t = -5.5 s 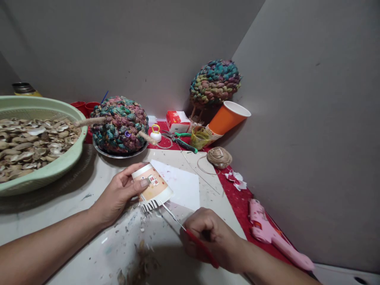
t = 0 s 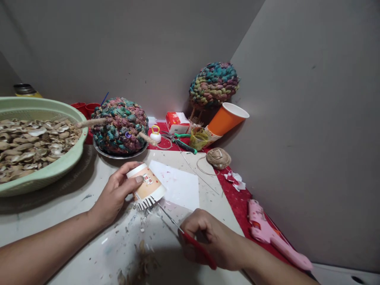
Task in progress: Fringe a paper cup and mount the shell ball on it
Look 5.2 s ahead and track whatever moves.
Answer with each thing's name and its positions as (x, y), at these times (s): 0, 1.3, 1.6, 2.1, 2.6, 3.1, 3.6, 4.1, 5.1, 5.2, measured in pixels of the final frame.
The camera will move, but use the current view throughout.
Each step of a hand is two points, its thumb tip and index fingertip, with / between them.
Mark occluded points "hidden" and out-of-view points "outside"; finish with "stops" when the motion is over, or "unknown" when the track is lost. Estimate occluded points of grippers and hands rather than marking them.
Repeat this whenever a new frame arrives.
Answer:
patterned paper cup with fringed edge: (147, 186) (148, 186) (148, 187) (150, 188) (150, 189) (152, 191) (155, 192) (156, 194) (151, 186) (151, 186)
left hand: (144, 176)/(143, 167) (145, 179)/(143, 165) (146, 180)/(145, 167) (148, 180)/(147, 166) (148, 182)/(149, 167) (150, 183)/(149, 167) (155, 188)/(152, 168) (156, 187)/(147, 165) (151, 181)/(144, 162) (152, 181)/(145, 162)
right hand: (179, 267)/(202, 257) (179, 261)/(199, 254) (182, 257)/(204, 252) (180, 257)/(204, 258) (183, 255)/(204, 259) (182, 253)/(205, 258) (182, 250)/(202, 258) (178, 264)/(205, 255) (179, 257)/(200, 258) (179, 254)/(201, 257)

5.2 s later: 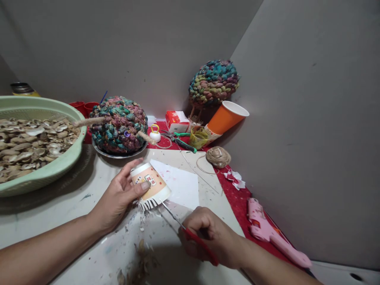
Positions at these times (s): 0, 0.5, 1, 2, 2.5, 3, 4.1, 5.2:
patterned paper cup with fringed edge: (150, 185) (150, 186) (152, 186) (153, 189) (153, 190) (153, 192) (148, 198) (147, 200)
red-handled scissors: (188, 233) (189, 231) (190, 230) (195, 227) (196, 225) (196, 227) (180, 235) (177, 239)
left hand: (151, 181)/(144, 161) (150, 182)/(147, 165) (151, 184)/(148, 166) (153, 190)/(149, 168) (153, 192)/(149, 168) (153, 192)/(150, 170) (157, 189)/(152, 174) (158, 193)/(151, 176)
right hand: (178, 254)/(200, 256) (184, 247)/(203, 254) (183, 247)/(205, 255) (197, 243)/(204, 258) (202, 237)/(216, 252) (203, 238)/(218, 252) (184, 240)/(192, 244) (188, 243)/(191, 251)

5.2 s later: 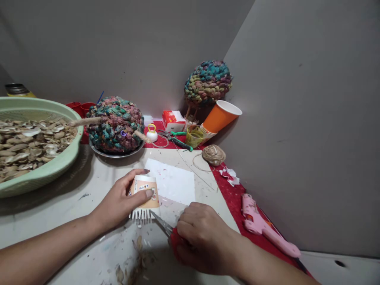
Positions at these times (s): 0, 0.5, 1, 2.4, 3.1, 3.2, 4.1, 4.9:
patterned paper cup with fringed edge: (144, 197) (144, 194) (142, 182) (146, 186) (148, 189) (149, 190) stops
red-handled scissors: (173, 235) (176, 234) (183, 231) (184, 230) (184, 232) (184, 232) (179, 234) (180, 235)
left hand: (154, 190)/(148, 175) (152, 185)/(148, 173) (141, 176)/(138, 161) (146, 180)/(145, 165) (148, 183)/(147, 167) (149, 186)/(147, 168) (153, 186)/(146, 166) (154, 189)/(148, 168)
right hand: (184, 238)/(187, 245) (186, 244)/(195, 249) (178, 251)/(200, 244) (179, 251)/(206, 245) (178, 256)/(200, 251) (178, 254)/(199, 251) (177, 251)/(200, 249) (180, 252)/(202, 249)

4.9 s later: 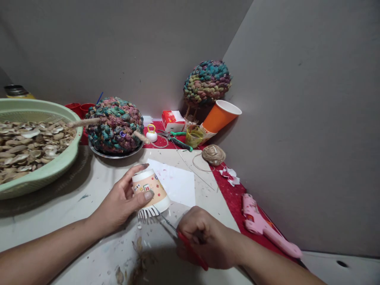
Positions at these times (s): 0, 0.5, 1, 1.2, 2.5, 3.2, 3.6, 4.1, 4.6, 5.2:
patterned paper cup with fringed edge: (150, 192) (150, 192) (146, 187) (145, 186) (147, 188) (148, 190) (149, 191) stops
red-handled scissors: (180, 236) (180, 236) (184, 238) (185, 235) (185, 235) (185, 238) (186, 238) (189, 230) stops
left hand: (154, 190)/(147, 169) (153, 191)/(147, 169) (147, 183)/(143, 164) (145, 182)/(140, 163) (148, 184)/(143, 166) (150, 189)/(145, 167) (151, 194)/(146, 168) (153, 198)/(146, 167) stops
right hand: (180, 254)/(202, 250) (181, 255)/(204, 249) (180, 260)/(204, 254) (179, 262)/(203, 251) (179, 256)/(206, 250) (177, 264)/(205, 252) (180, 264)/(207, 254) (193, 245)/(201, 257) (195, 248)/(206, 254) (193, 247)/(204, 261)

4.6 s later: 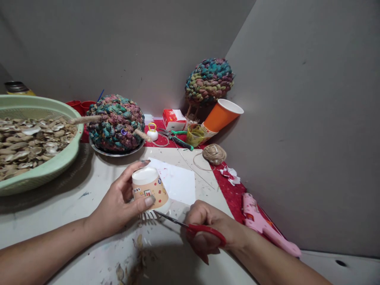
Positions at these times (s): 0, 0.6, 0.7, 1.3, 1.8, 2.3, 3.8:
patterned paper cup with fringed edge: (150, 192) (150, 191) (150, 192) (150, 193) (144, 183) (145, 184) (148, 187)
red-handled scissors: (190, 228) (189, 229) (188, 229) (189, 229) (189, 234) (183, 230) (184, 231)
left hand: (155, 198)/(148, 167) (155, 197)/(148, 167) (155, 199)/(148, 167) (155, 197)/(148, 168) (145, 177)/(144, 163) (147, 179)/(145, 163) (150, 183)/(147, 167)
right hand: (195, 246)/(206, 252) (194, 245)/(204, 259) (196, 242)/(205, 255) (200, 245)/(212, 247) (192, 260)/(200, 259) (177, 261)/(195, 250) (175, 255)/(197, 250)

